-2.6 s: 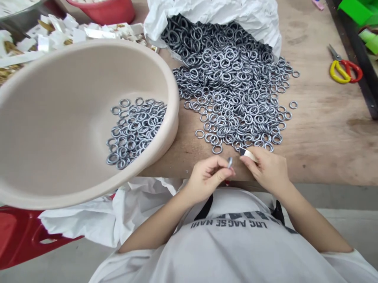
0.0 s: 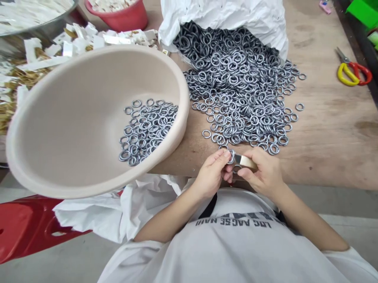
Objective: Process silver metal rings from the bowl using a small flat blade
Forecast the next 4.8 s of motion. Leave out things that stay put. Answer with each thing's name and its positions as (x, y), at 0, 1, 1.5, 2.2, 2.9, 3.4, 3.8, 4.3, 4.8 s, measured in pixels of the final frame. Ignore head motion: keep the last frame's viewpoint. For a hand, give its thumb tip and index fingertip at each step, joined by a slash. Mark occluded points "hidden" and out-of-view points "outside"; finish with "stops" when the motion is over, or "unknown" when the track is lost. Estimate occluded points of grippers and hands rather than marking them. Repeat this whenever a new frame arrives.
small flat blade with cream handle: (243, 161) (238, 163) (247, 163) (234, 167) (227, 150) (241, 153) (241, 160) (236, 148) (219, 163)
bunch of silver metal rings: (230, 157) (132, 121) (232, 168) (228, 161) (208, 152) (224, 160) (225, 158) (223, 169) (208, 159)
left hand: (233, 152)/(229, 162) (155, 155)/(154, 137) (228, 176)/(232, 170) (232, 172)/(227, 173) (214, 159)/(216, 157) (229, 169)/(230, 166) (228, 167)/(230, 166) (223, 173)/(226, 174) (212, 166)/(214, 168)
right hand: (236, 166)/(241, 161) (235, 168)/(236, 162) (233, 167)/(234, 165) (234, 169)/(240, 177) (228, 153)/(226, 153) (230, 156)/(231, 161) (232, 163)/(235, 163) (233, 151)/(239, 160) (215, 167)/(226, 172)

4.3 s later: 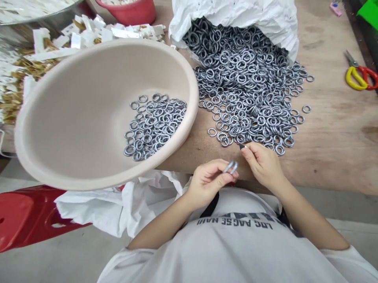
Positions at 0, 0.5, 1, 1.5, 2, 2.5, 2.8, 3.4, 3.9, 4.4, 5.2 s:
small flat blade with cream handle: (243, 147) (226, 161) (228, 157) (229, 143) (235, 153) (242, 146) (231, 162) (226, 141) (232, 162) (242, 148) (234, 149)
bunch of silver metal rings: (230, 167) (216, 157) (218, 161) (219, 172) (212, 153) (223, 159) (222, 159) (211, 161) (213, 151) (224, 151) (214, 149)
left hand: (230, 172)/(233, 172) (220, 164)/(221, 167) (221, 172)/(223, 174) (218, 179)/(220, 180) (221, 162)/(217, 158) (223, 155)/(225, 167) (222, 155)/(222, 167) (213, 162)/(215, 167) (218, 155)/(221, 156) (230, 157)/(231, 157) (222, 155)/(222, 157)
right hand: (240, 151)/(245, 159) (222, 165)/(232, 171) (228, 157)/(238, 165) (221, 149)/(225, 153) (221, 156)/(230, 162) (230, 148)/(234, 158) (227, 167)/(235, 173) (222, 145)/(225, 141) (231, 159)/(223, 159) (230, 149)/(229, 148) (230, 151)/(230, 154)

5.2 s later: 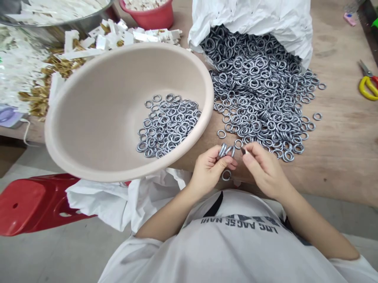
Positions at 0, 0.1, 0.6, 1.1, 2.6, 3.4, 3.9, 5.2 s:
small flat blade with cream handle: (245, 152) (240, 158) (238, 165) (245, 160) (245, 150) (251, 154) (252, 152) (237, 139)
bunch of silver metal rings: (226, 151) (226, 152) (210, 147) (220, 156) (232, 165) (228, 155) (229, 156) (209, 149)
silver metal ring: (226, 175) (226, 175) (226, 175) (236, 167) hidden hidden hidden hidden
left hand: (233, 157)/(232, 159) (233, 157)/(232, 161) (216, 153)/(217, 154) (227, 162)/(229, 162) (239, 166)/(235, 166) (238, 162)/(236, 160) (235, 157)/(234, 162) (216, 151)/(215, 150)
right hand: (242, 154)/(241, 157) (240, 162)/(241, 167) (231, 170)/(236, 166) (234, 167)/(239, 165) (241, 155)/(247, 164) (239, 153)/(238, 156) (241, 154)/(238, 156) (232, 144)/(232, 146)

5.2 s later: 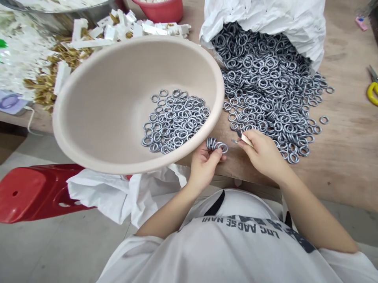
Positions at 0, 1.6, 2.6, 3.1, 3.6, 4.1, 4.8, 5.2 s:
small flat blade with cream handle: (244, 138) (246, 161) (203, 141) (182, 131) (193, 133) (274, 131) (269, 149) (265, 154)
bunch of silver metal rings: (216, 146) (238, 156) (177, 128) hidden hidden hidden hidden hidden
bunch of silver metal rings: hidden hidden hidden hidden hidden hidden (256, 147) (247, 154)
left hand: (223, 149)/(221, 148) (242, 149)/(237, 162) (181, 139)/(169, 149) (161, 135)/(160, 148) (167, 139)/(158, 126) (241, 132)/(243, 130) (255, 146)/(252, 154) (251, 142)/(245, 160)
right hand: (239, 143)/(238, 145) (244, 165)/(246, 168) (198, 146)/(195, 131) (180, 136)/(179, 133) (199, 141)/(185, 129) (276, 131)/(268, 135) (255, 149)/(255, 150) (258, 157)/(255, 157)

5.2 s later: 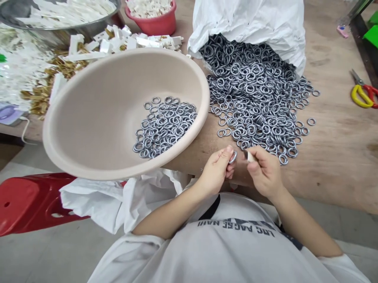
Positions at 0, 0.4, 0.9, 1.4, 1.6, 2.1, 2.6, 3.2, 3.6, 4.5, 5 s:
small flat blade with cream handle: (249, 156) (237, 163) (239, 148) (247, 145) (252, 148) (247, 152) (240, 162) (246, 141) (255, 150) (238, 165) (238, 167)
bunch of silver metal rings: (233, 157) (234, 156) (227, 159) (224, 151) (229, 154) (227, 161) (229, 158) (223, 158) (222, 159) (234, 157) (233, 157)
left hand: (235, 145)/(232, 163) (235, 145)/(232, 162) (229, 149)/(228, 165) (225, 149)/(226, 152) (234, 156)/(232, 154) (238, 163)/(237, 163) (234, 161)/(233, 162) (227, 160)/(229, 152) (238, 158)/(233, 155) (238, 151)/(233, 162) (237, 152)/(231, 162)
right hand: (242, 160)/(241, 160) (233, 168)/(242, 174) (239, 151)/(240, 148) (243, 147)/(242, 147) (242, 148)/(240, 151) (238, 152)/(237, 151) (239, 167)/(241, 169) (244, 147)/(249, 141) (244, 149)/(245, 155) (232, 169)/(243, 171) (232, 169)/(244, 174)

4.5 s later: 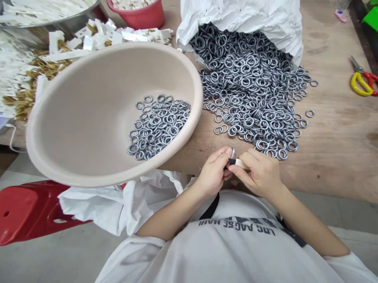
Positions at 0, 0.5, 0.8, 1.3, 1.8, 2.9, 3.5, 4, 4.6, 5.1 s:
small flat blade with cream handle: (237, 163) (237, 164) (235, 163) (245, 138) (255, 145) (241, 155) (243, 131) (257, 146) (262, 150) (244, 160)
bunch of silver metal rings: (232, 155) (231, 155) (231, 156) (218, 162) (222, 157) (234, 161) (212, 158) (226, 153) (233, 162) (229, 164)
left hand: (235, 149)/(231, 160) (235, 150)/(229, 160) (234, 151)/(229, 162) (222, 153)/(228, 149) (236, 153)/(236, 149) (239, 154)/(233, 169) (216, 143)/(221, 146) (240, 150)/(238, 152) (242, 153)/(241, 157) (239, 158)/(237, 160)
right hand: (230, 167)/(242, 169) (231, 167)/(243, 171) (231, 164)/(244, 170) (248, 141)/(248, 139) (242, 145)/(243, 153) (241, 154)/(245, 160) (232, 134)/(235, 137) (244, 145)/(242, 148) (248, 149)/(246, 149) (239, 161)/(249, 168)

